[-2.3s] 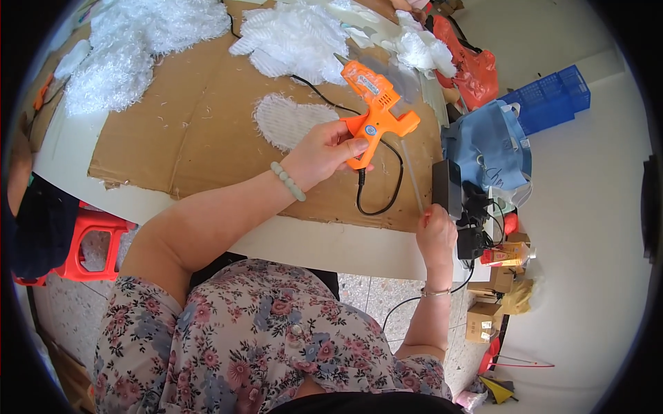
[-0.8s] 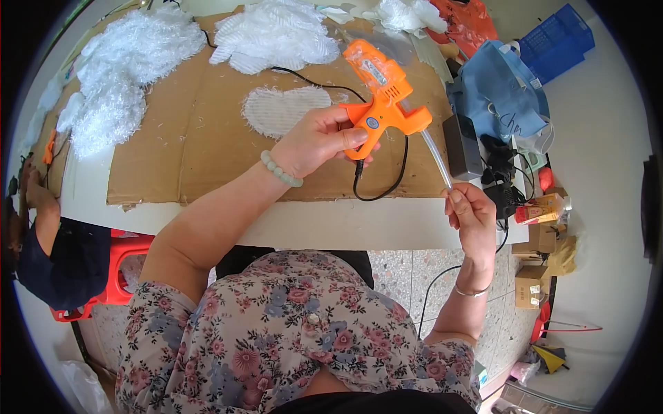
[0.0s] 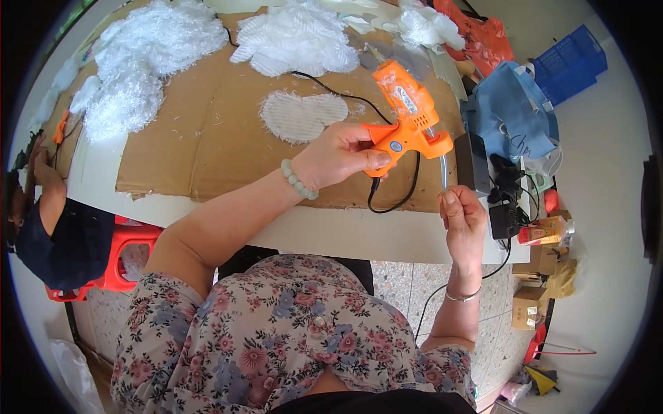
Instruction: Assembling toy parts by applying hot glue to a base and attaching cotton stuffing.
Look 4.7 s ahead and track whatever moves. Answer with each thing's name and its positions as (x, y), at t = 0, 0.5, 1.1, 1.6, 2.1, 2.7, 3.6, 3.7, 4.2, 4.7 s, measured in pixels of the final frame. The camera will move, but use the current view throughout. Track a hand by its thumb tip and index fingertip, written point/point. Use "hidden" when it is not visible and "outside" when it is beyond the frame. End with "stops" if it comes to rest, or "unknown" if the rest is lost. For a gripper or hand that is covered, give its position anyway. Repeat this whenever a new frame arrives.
orange hot glue gun: (413, 117) (408, 100) (416, 109) (397, 115) (389, 113) (370, 106) (343, 94) (340, 94) (354, 86) (363, 92)
long translucent glue stick: (444, 181) (461, 173) (483, 186) (490, 157) (490, 145) (479, 120) (458, 91) (455, 90) (458, 84) (466, 104)
left hand: (386, 158)/(399, 137) (395, 144)/(406, 131) (348, 179)/(349, 164) (305, 174)/(312, 150) unknown
right hand: (449, 191)/(443, 199) (448, 195)/(451, 182) (403, 126)/(387, 118) (388, 132)/(383, 128) (382, 129)/(381, 129) (367, 126)/(367, 121) (341, 117)/(346, 112) (340, 117)/(345, 110) (348, 102)/(354, 105) (359, 110)/(360, 112)

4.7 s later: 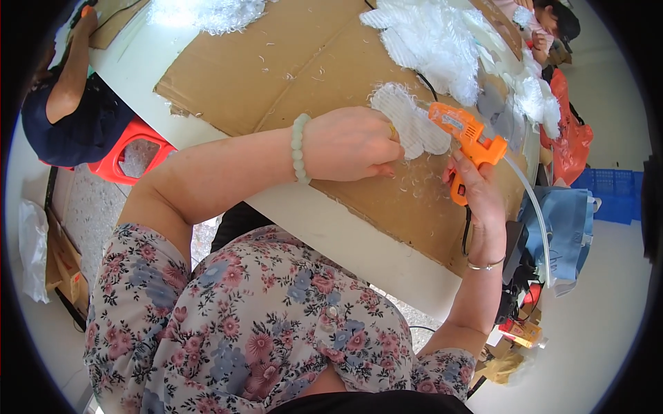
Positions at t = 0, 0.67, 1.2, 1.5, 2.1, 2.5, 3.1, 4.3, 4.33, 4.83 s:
orange hot glue gun: (469, 138) (467, 129) (465, 135) (462, 148) (490, 160) (472, 152) (472, 157) (480, 175) stops
long translucent glue stick: (541, 215) (543, 212) (536, 221) (531, 235) (543, 249) (541, 231) (535, 242) (529, 260) stops
right hand: (457, 152)/(453, 151) (448, 146)/(449, 143) (449, 151)/(450, 149) (446, 166)/(451, 159) (472, 173)/(471, 171) (459, 167)/(458, 165) (456, 173)/(458, 170) (468, 184)/(470, 180) (471, 185)/(473, 181) (469, 190)/(471, 188)

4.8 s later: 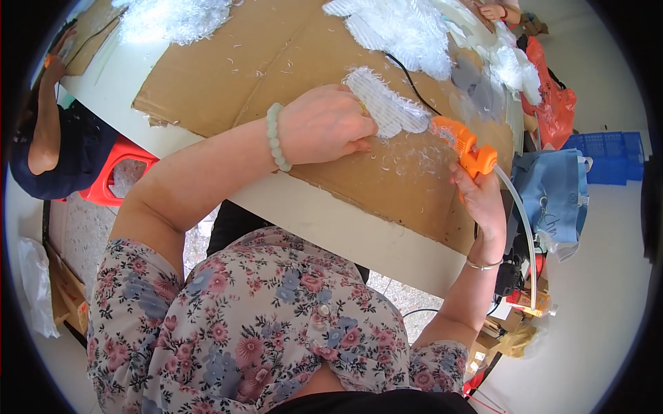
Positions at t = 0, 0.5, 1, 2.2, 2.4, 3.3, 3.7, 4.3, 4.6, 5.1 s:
orange hot glue gun: (466, 148) (484, 157) (469, 147) (466, 149) (467, 151) (464, 158) (469, 154) (459, 150) stops
long translucent glue stick: (528, 231) (540, 238) (528, 228) (531, 229) (532, 230) (534, 228) (535, 223) (534, 216) (532, 210) (531, 216)
left hand: (359, 146)/(366, 131) (362, 145)/(362, 132) (366, 146)/(363, 133) (372, 150)/(387, 131) (372, 150)/(386, 132) (370, 143)/(389, 128) (370, 143)/(388, 128) (366, 140)/(386, 125) unknown
right hand: (455, 166)/(457, 164) (470, 173)/(471, 170) (454, 162)/(457, 158) (454, 166)/(456, 166) (454, 167)/(456, 167) (451, 176)/(452, 174) (455, 170)/(458, 168) (447, 167)/(448, 168) (443, 163)/(443, 167) (445, 171)/(445, 169)

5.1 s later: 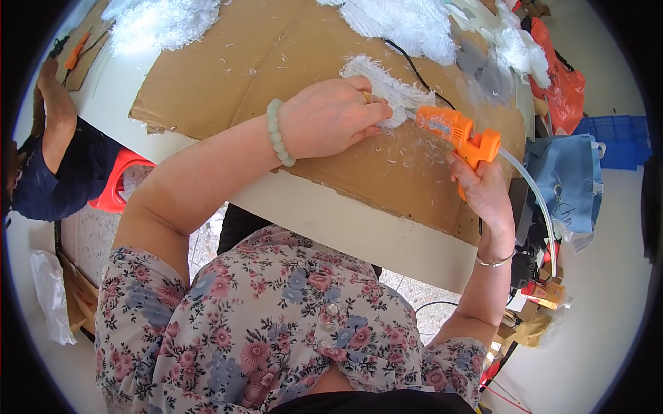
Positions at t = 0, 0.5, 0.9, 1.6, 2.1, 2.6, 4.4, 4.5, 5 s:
orange hot glue gun: (462, 135) (469, 143) (482, 145) (460, 136) (474, 150) (475, 145) (470, 126) (470, 125) (461, 126)
long translucent glue stick: (543, 205) (545, 211) (546, 218) (537, 210) (538, 223) (536, 220) (530, 206) (530, 206) (524, 204)
right hand: (451, 158)/(452, 156) (458, 164)/(459, 159) (469, 163)/(472, 150) (449, 158)/(455, 149) (459, 169)/(463, 165) (459, 162)/(463, 154) (458, 140)/(456, 142) (457, 141)/(455, 143) (450, 142)/(451, 141)

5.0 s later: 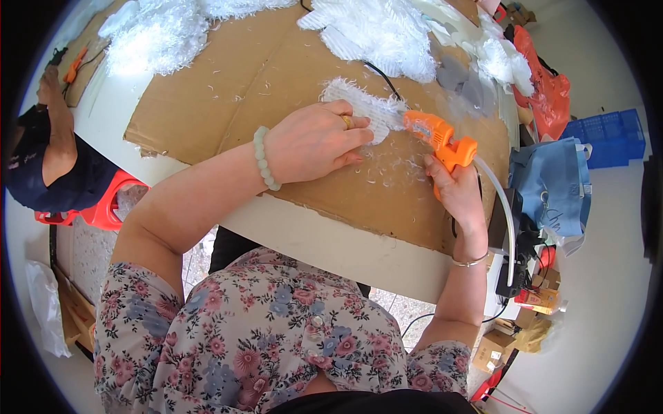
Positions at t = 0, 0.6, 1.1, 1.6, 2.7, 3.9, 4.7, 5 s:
orange hot glue gun: (442, 142) (467, 147) (451, 147) (449, 147) (450, 147) (463, 126) (455, 124) (454, 122)
long translucent glue stick: (509, 214) (533, 218) (519, 219) (518, 218) (517, 215) (508, 204) stops
white wing-shaped fabric base: (365, 109) (367, 108) (366, 105) (364, 105) (365, 103) (336, 95) (331, 95) (329, 94)
left hand: (356, 158)/(364, 137) (352, 157)/(364, 136) (353, 154)/(364, 134) (351, 151)/(358, 127) (355, 153)/(356, 128) (368, 109)/(365, 105) (348, 84)/(350, 76) (345, 79)/(353, 71)
right hand: (431, 158)/(433, 158) (449, 164)/(453, 157) (439, 165)/(444, 160) (436, 167)/(440, 162) (436, 165)/(438, 162) (447, 133)/(439, 142) (441, 129)/(429, 146) (439, 129)/(428, 144)

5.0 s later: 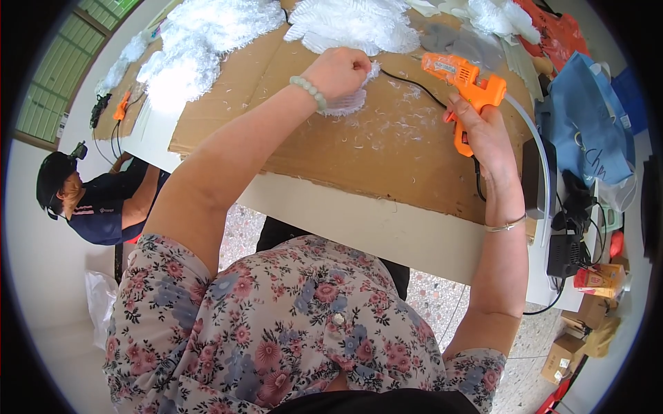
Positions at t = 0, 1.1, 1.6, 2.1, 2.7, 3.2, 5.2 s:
orange hot glue gun: (468, 84) (473, 88) (472, 92) (471, 93) (479, 97) (481, 99) (402, 89)
long translucent glue stick: (544, 160) (546, 160) (545, 162) (545, 162) (549, 165) (552, 166) (510, 91)
white wing-shaped fabric base: (349, 91) (353, 90) (352, 88) (355, 92) (361, 94) (361, 94) (371, 96)
left hand: (359, 74)/(364, 65) (355, 81)/(371, 81) (351, 92)/(368, 84) (350, 77)/(363, 78) (372, 75)/(381, 76) (349, 57)/(362, 58) (365, 153)/(376, 138)
right hand: (455, 96)/(450, 114) (461, 97)/(455, 109) (460, 98)/(455, 107) (461, 99)/(455, 112) (470, 105)/(462, 119) (473, 107)/(466, 118) (400, 109)/(406, 110)

